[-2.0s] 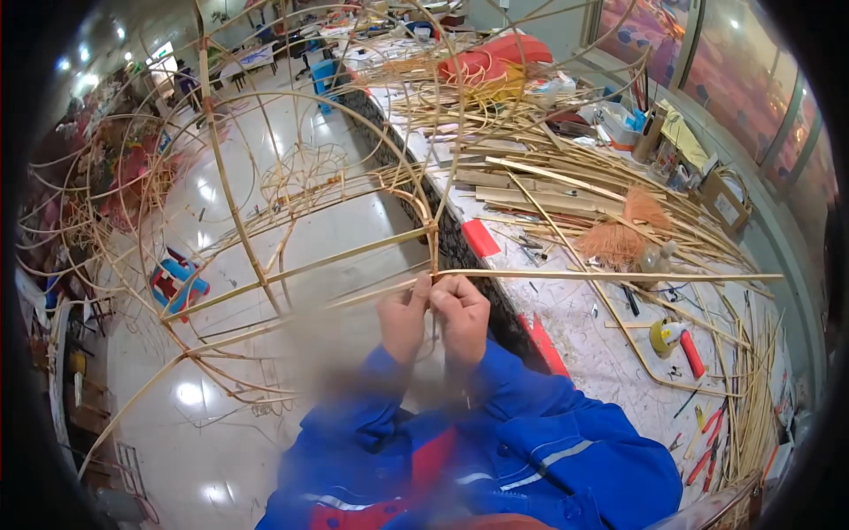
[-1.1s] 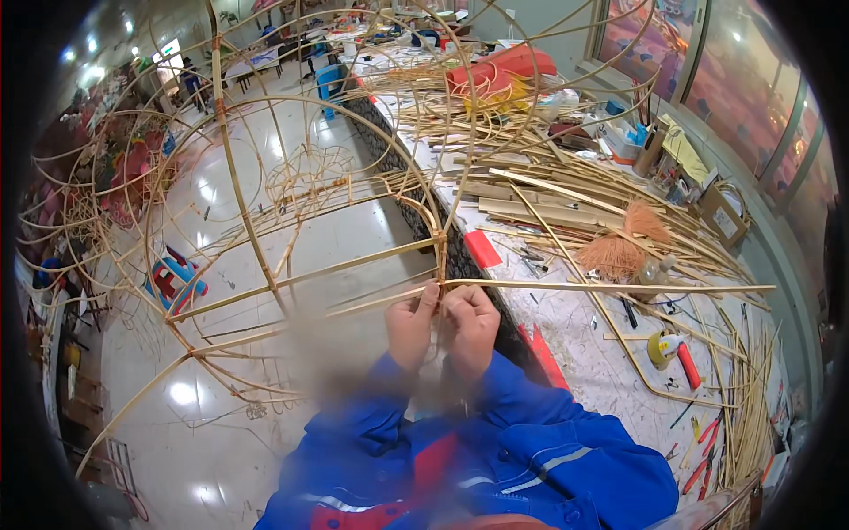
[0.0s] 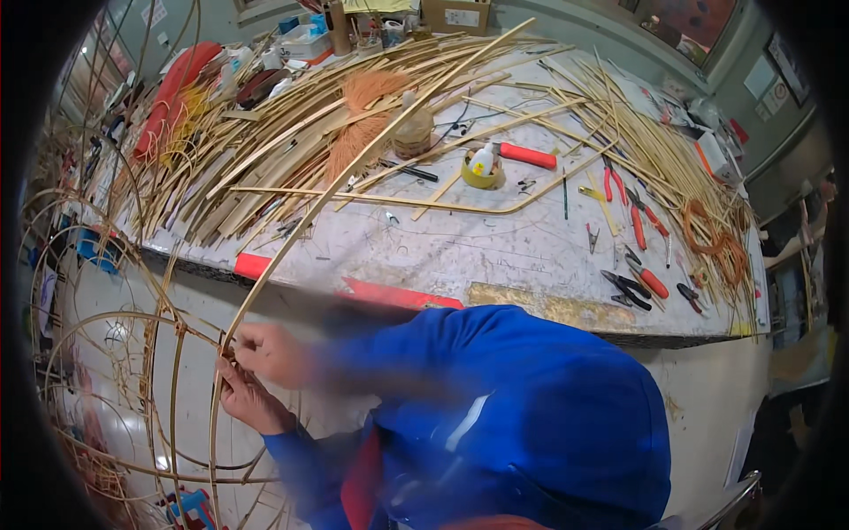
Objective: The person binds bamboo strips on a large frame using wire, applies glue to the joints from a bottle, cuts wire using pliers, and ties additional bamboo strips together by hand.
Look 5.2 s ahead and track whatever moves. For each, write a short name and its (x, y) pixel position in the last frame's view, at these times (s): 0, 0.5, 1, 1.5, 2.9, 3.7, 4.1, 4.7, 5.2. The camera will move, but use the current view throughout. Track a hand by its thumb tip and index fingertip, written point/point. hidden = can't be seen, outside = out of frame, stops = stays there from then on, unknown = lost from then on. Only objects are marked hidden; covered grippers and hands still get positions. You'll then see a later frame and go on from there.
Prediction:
large bamboo frame: (139, 424) (138, 402) (146, 397) (163, 449) (172, 447) stops
small white glue bottle: (483, 159) (483, 159) (483, 159) (489, 154) (251, 280) (239, 283) (241, 290) stops
left hand: (217, 365)/(228, 348) (224, 364)/(229, 351) (198, 356)/(203, 337) (218, 363)/(227, 347) (215, 421)/(218, 392) (215, 419)/(220, 390) unknown
right hand: (240, 354)/(246, 355) (364, 325)/(371, 328) (407, 355)/(415, 356) (481, 142)/(486, 140) (244, 294)/(262, 281) (236, 293)/(251, 275) (238, 297)/(254, 281) (234, 297)/(253, 282) (241, 294)/(258, 279)

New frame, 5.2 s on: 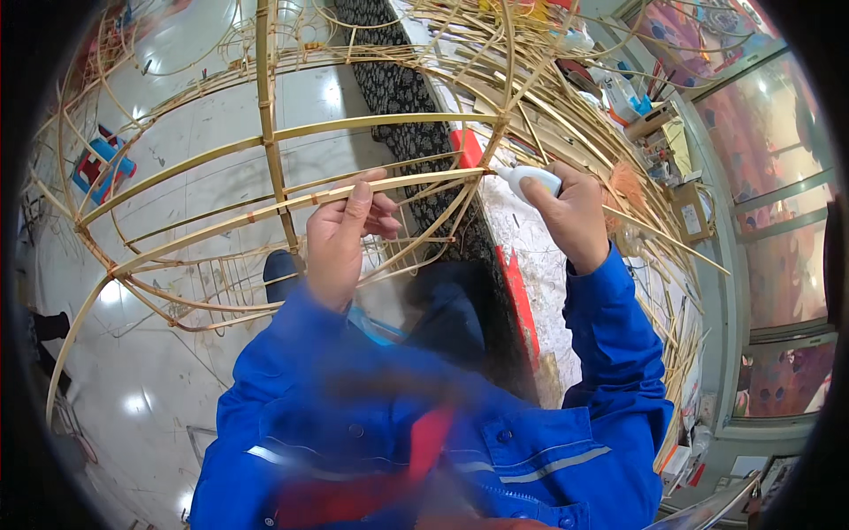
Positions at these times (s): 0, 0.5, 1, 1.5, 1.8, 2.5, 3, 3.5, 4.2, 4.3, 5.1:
large bamboo frame: (267, 127) (259, 106) (287, 93) (248, 98) (250, 89) (231, 81) (234, 91) (226, 84) (230, 85) (232, 90) (226, 94)
small white glue bottle: (533, 182) (522, 194) (612, 290) (626, 295) (627, 303) stops
left hand: (360, 185)/(385, 176) (355, 177)/(370, 168) (321, 175)/(344, 180) (334, 178)/(355, 170) (332, 167)/(360, 167) (316, 168)/(339, 167) (411, 173)/(424, 182) (408, 166)/(423, 184) (407, 166)/(420, 181) (411, 168)/(422, 183) (427, 161)/(425, 181)
right hand: (528, 182)/(534, 191) (519, 196)/(520, 190) (611, 288)/(611, 289) (613, 274)/(611, 274) (471, 184)/(481, 173) (479, 176)/(471, 176) (450, 177)/(441, 178) (456, 168)/(448, 174) (468, 199)/(454, 196) stops

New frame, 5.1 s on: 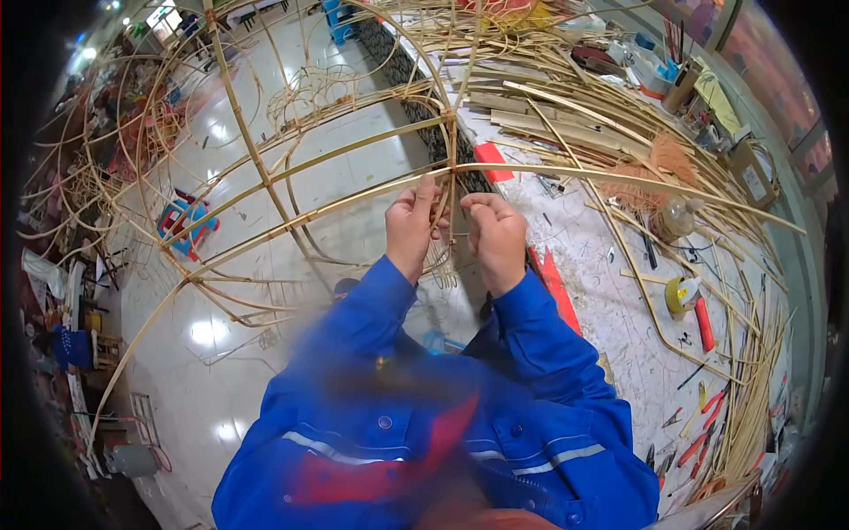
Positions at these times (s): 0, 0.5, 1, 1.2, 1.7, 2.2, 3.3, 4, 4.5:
large bamboo frame: (257, 159) (245, 164) (260, 166) (264, 163) (275, 168) (347, 132) (281, 156) (271, 162) (261, 161)
black cutting pliers: (650, 460) (650, 460) (650, 460) (650, 460) (650, 460) (650, 460) (670, 437) (489, 335) (493, 244)
left hand: (427, 177)/(438, 195) (451, 206)/(444, 208) (454, 209)/(455, 210) (456, 208)/(457, 210) (428, 209)/(430, 207) (418, 203)/(422, 198) (446, 218)/(445, 218) (461, 215)/(458, 217) (439, 218)/(439, 218)
right hand: (472, 208)/(458, 205) (468, 228)/(458, 228) (490, 274)/(488, 269) (525, 308)/(522, 307) (521, 317)/(517, 316) (574, 340)/(570, 340) (657, 442)/(667, 442) (479, 360)/(478, 361) (489, 258)/(478, 257)

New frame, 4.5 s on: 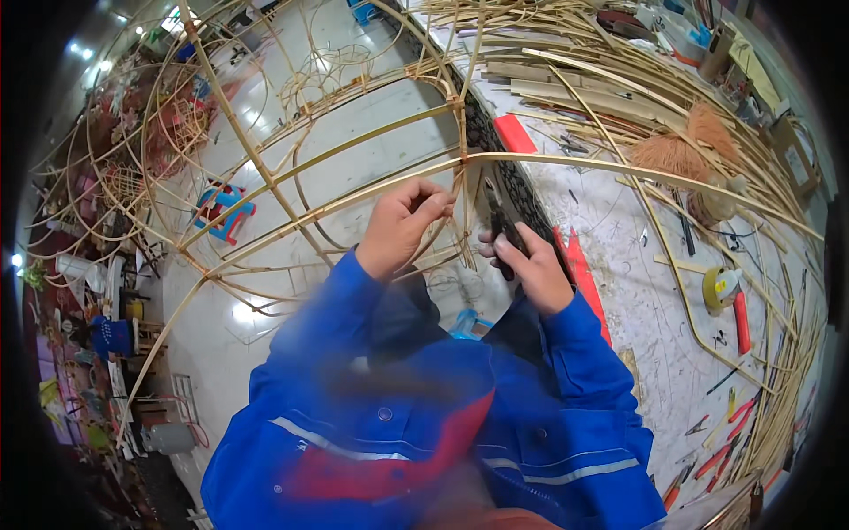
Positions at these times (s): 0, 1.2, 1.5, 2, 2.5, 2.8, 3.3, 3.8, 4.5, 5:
large bamboo frame: (257, 159) (239, 162) (261, 160) (282, 151) (283, 145) (294, 143) (264, 161) (260, 155) (283, 152) (293, 143)
black cutting pliers: (503, 228) (468, 188) (480, 183) (489, 186) (480, 186) (496, 196) (493, 190) (479, 180) (478, 224) (469, 223)
left hand: (444, 200)/(446, 201) (403, 186)/(413, 190) (422, 184)/(429, 188) (443, 181)/(447, 193) (446, 180)/(449, 191) (450, 186)/(454, 196) (428, 194)/(435, 199) (426, 191)/(434, 196) (416, 263)/(418, 255) (325, 265)/(318, 269)
right hand: (501, 242)/(493, 240) (473, 199)/(475, 212) (487, 195)/(492, 201) (501, 184)/(512, 199) (498, 184)/(516, 203) (507, 194)/(516, 210) (500, 201)/(502, 211) (492, 193)/(500, 209) (476, 234)/(473, 225) (473, 229)/(471, 218)

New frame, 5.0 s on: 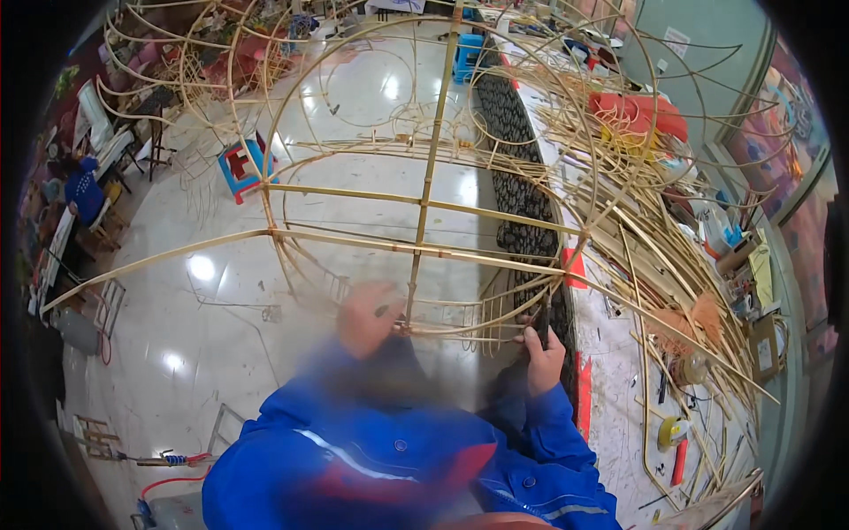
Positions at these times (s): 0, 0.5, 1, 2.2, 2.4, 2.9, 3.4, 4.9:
large bamboo frame: (430, 175) (424, 135) (406, 153) (483, 180) (476, 191) (468, 210) (465, 233) (445, 245)
black cutting pliers: (541, 325) (546, 269) (521, 276) (534, 285) (501, 269) (486, 275) (489, 293) (361, 348)
left hand: (396, 298)/(385, 298) (415, 267)/(408, 269) (394, 285)/(388, 286) (470, 280)/(461, 281) (472, 286)/(465, 286) (463, 307)/(461, 306) (440, 342)/(436, 329) (329, 299)/(332, 300)
right hand: (529, 328)/(526, 318) (535, 274)/(531, 272) (509, 277)/(508, 284) (522, 288)/(521, 286) (491, 275)/(493, 261) (471, 281)/(476, 277) (475, 292)/(473, 293) (372, 344)/(363, 357)

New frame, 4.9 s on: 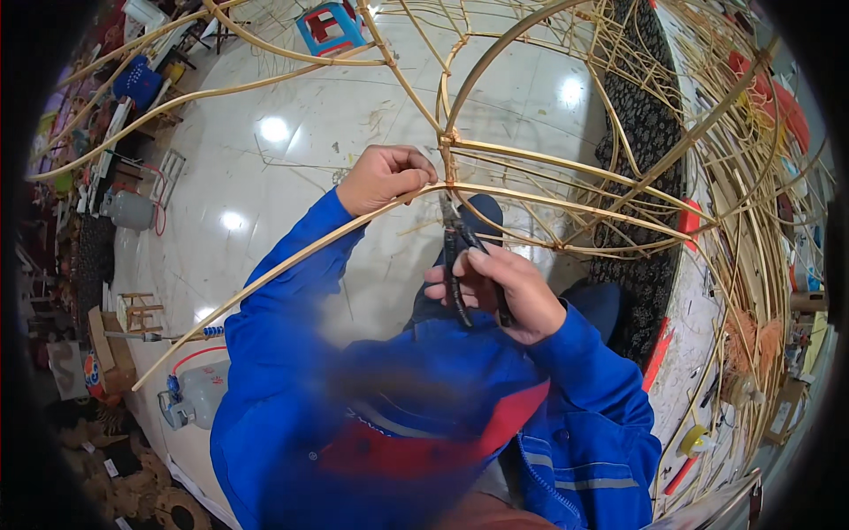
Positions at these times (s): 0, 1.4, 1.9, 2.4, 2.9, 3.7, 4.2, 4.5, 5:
large bamboo frame: (597, 152) (602, 157) (602, 157) (616, 151) (598, 138) (603, 163) (611, 159) (620, 149) (620, 149)
black cutting pliers: (462, 249) (459, 241) (517, 228) (505, 258) (524, 259) (467, 237) (478, 238) (517, 259) (522, 299)
left hand: (428, 176)/(432, 178) (405, 161)/(413, 159) (462, 227)/(466, 210) (461, 175)/(446, 169) (436, 147)/(425, 150) (430, 191)/(432, 191) (423, 190)/(426, 190) (449, 244)/(451, 231) (564, 357)/(579, 344)
right hand: (479, 249)/(460, 260) (473, 237)/(462, 259) (510, 240)/(499, 246) (494, 274)/(492, 281) (514, 275)/(505, 277) (479, 240)/(467, 250) (476, 243)/(470, 256) (515, 276)/(509, 284) (531, 350)/(514, 337)

